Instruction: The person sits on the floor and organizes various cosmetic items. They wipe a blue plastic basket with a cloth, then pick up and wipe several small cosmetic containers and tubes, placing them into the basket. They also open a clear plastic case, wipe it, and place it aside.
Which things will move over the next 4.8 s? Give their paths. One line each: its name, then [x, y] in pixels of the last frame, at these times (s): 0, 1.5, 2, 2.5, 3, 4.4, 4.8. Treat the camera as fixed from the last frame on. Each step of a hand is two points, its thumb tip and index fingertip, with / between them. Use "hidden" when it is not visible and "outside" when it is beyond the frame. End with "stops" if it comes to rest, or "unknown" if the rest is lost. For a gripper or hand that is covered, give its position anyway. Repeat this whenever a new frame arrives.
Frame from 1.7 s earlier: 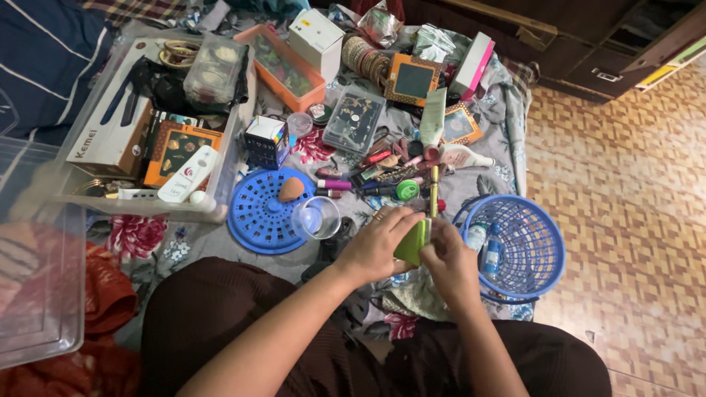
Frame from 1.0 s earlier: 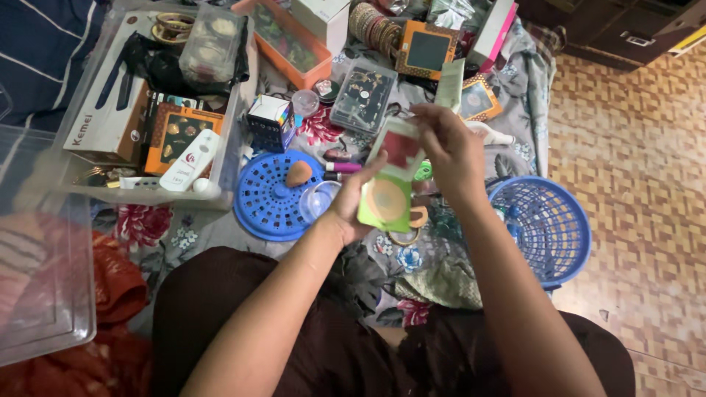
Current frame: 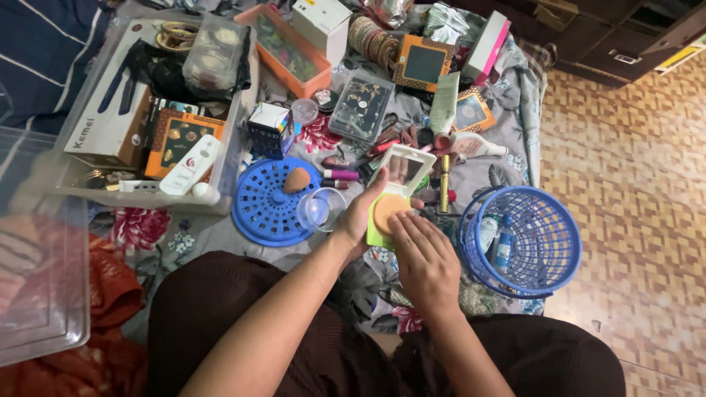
green and white powder compact: [393, 210] [383, 216] [406, 227] [427, 223] [536, 241] [527, 250] [527, 250]
gold cosmetic tube: [445, 183] [445, 183] [445, 183] [445, 183] [445, 183] [445, 173] [385, 196]
left hand: [377, 170]/[413, 179] [359, 168]/[399, 194] [391, 192]/[408, 206] [413, 218]/[406, 200] [397, 209]/[386, 198] [389, 212]/[387, 205] [392, 208]/[388, 214]
right hand: [399, 235]/[395, 213] [388, 247]/[392, 220] [410, 249]/[412, 225] [447, 241]/[447, 227] [550, 247]/[564, 239] [444, 197]/[452, 175] [394, 276]/[410, 242]

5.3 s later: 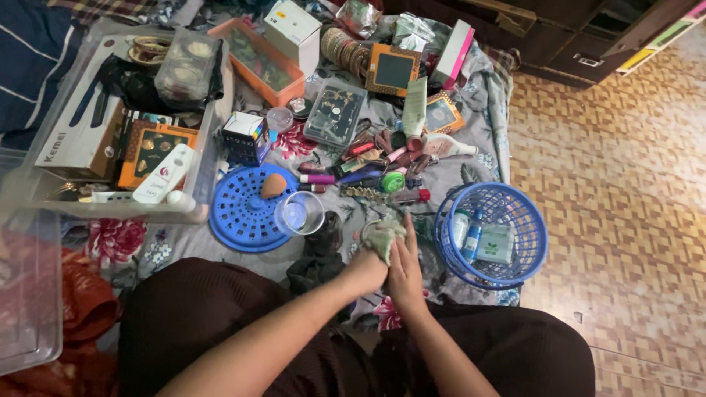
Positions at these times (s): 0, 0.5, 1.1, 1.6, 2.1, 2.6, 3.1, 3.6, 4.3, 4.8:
gold cosmetic tube: hidden hidden [374, 244] [372, 247] [472, 228] [469, 234] stops
pale green patterned cloth: [383, 237] [390, 225] [386, 226] [396, 260] [398, 283] [398, 283] [398, 283] [380, 286] [441, 282] [394, 246]
small dark cosmetic tube: hidden hidden hidden hidden hidden hidden [364, 204] [381, 224] hidden hidden
left hand: [389, 253]/[392, 250] [383, 243]/[389, 251] [358, 203]/[364, 211] [360, 199]/[365, 200] [337, 183]/[337, 180] [333, 184]/[333, 179] [357, 211]/[358, 205] [381, 213]/[373, 216] [428, 263]/[429, 252] [393, 236]/[397, 232]
right hand: [397, 245]/[398, 224] [397, 236]/[394, 227] [390, 236]/[391, 240] [392, 249]/[395, 238] [465, 240]/[473, 232] [371, 193]/[364, 182] [363, 215]/[375, 201] [394, 285]/[394, 268] [424, 235]/[414, 245] [410, 232]/[411, 223]

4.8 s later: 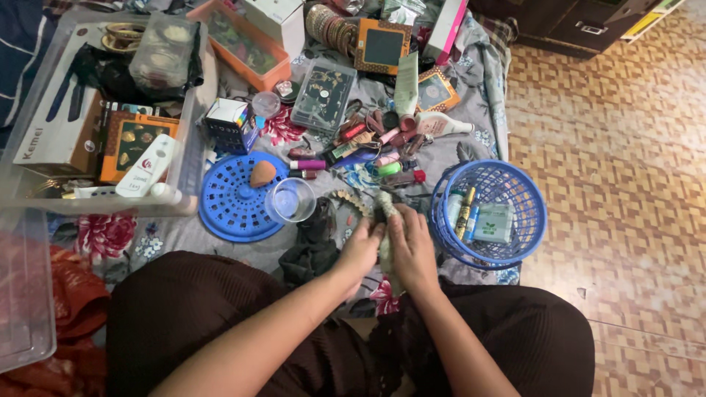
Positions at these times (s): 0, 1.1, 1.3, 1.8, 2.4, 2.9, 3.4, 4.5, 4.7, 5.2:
pale green patterned cloth: [386, 232] [397, 269] [393, 277] [385, 268] [371, 258] [369, 240] [378, 242] hidden hidden hidden
orange box with clear lid: [242, 43] [242, 43] [242, 43] [242, 43] [242, 43] [242, 43] [242, 43] [229, 40] [225, 43] [265, 104]
left hand: [385, 221]/[389, 218] [368, 193]/[362, 203] [381, 215]/[373, 220] [367, 216]/[368, 209] [357, 186]/[349, 179] [298, 149]/[291, 139] [267, 143]/[262, 134] [250, 104]/[243, 102] [257, 101]/[249, 100] [237, 95]/[282, 89]
right hand: [401, 217]/[403, 207] [393, 230]/[396, 228] [402, 223]/[399, 214] [392, 243]/[392, 222] [377, 270]/[382, 234] [375, 235]/[379, 205] [391, 236]/[395, 226] [248, 89]/[265, 49] [246, 71]/[262, 40] [285, 183]/[318, 126]

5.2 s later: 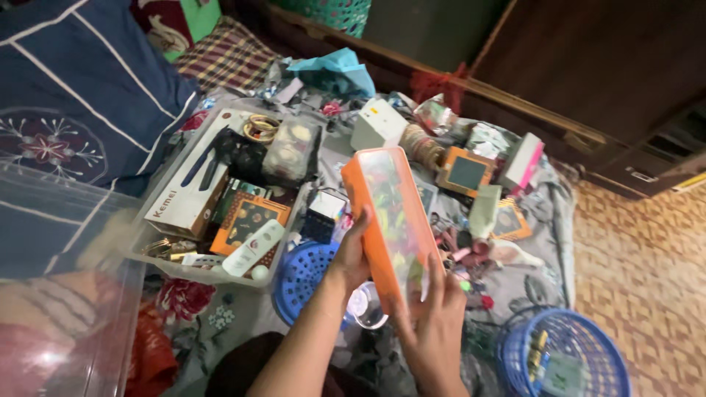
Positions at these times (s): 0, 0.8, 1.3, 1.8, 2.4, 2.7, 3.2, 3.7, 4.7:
orange box with clear lid: [394, 226] [429, 284] [421, 249] [412, 241] [418, 236] [437, 276] [406, 269] stops
left hand: [364, 208]/[394, 203] [447, 322]/[436, 289] [424, 261]/[406, 237] [404, 251]/[398, 223] [409, 243]/[409, 222] [449, 293]/[440, 287] [589, 368]/[590, 361] outside outside
right hand: [393, 301]/[440, 256] [422, 348]/[473, 308] [400, 329]/[453, 280] [435, 325]/[452, 273] [450, 320]/[485, 276] [426, 346]/[469, 312] outside outside outside

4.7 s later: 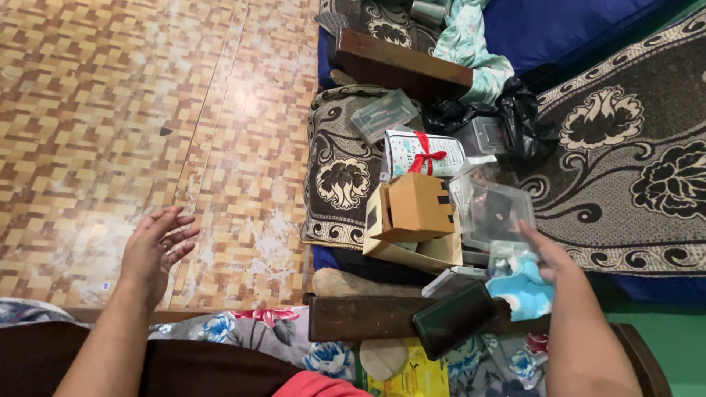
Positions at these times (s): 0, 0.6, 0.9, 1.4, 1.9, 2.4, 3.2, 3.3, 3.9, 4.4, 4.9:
large clear plastic case with packets: [496, 215] [545, 144] [282, 81] outside outside outside hidden hidden hidden hidden hidden
light blue cloth: [522, 289] [551, 243] [353, 206] outside outside outside hidden hidden hidden hidden hidden
small clear box with red label: [485, 137] [485, 137] [485, 137] [485, 137] [485, 137] [485, 137] [485, 137] [485, 137] [485, 137] [485, 137] [395, 155]
left hand: [169, 213]/[176, 210] [168, 209]/[175, 196] [137, 205]/[138, 168] outside outside outside [7, 261]/outside [116, 231]/[111, 213] [139, 238]/[143, 230] [132, 244]/[134, 235] [136, 243]/[138, 234]
right hand: [523, 224]/[510, 234] [593, 163]/[571, 157] [369, 63]/[353, 67] outside outside outside [147, 160]/[154, 142] [295, 136]/[301, 124] [447, 188]/[431, 192] [469, 174]/[461, 185] [471, 147]/[463, 142]

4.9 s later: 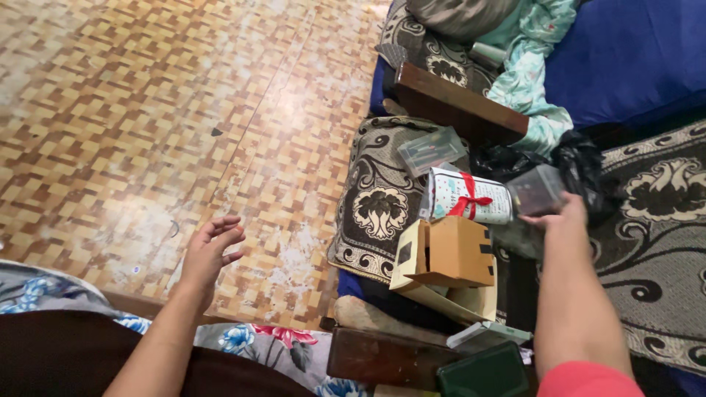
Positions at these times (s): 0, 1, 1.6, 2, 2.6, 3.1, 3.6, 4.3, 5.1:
small clear box with red label: [536, 191] [222, 193] [239, 199] [245, 198] [239, 196] [219, 200] [206, 215] outside outside
white printed bag with red ribbon: [469, 197] [448, 197] [502, 264] [487, 268] [487, 268] [487, 268] [487, 268] hidden hidden
small brown cardboard box: [458, 251] [458, 251] [458, 251] [458, 251] [458, 251] [522, 263] [518, 293] hidden hidden
left hand: [238, 231]/[238, 222] [219, 218]/[235, 203] [235, 219]/[250, 211] [238, 221]/[252, 212] [233, 222]/[251, 212] [208, 226]/[232, 213] [192, 244]/[221, 226] outside outside
right hand: [559, 188]/[547, 181] [436, 181]/[429, 150] [505, 244]/[521, 249] [472, 212]/[488, 226] [457, 167]/[467, 165] [522, 246]/[535, 229] [437, 260]/[446, 248] outside outside

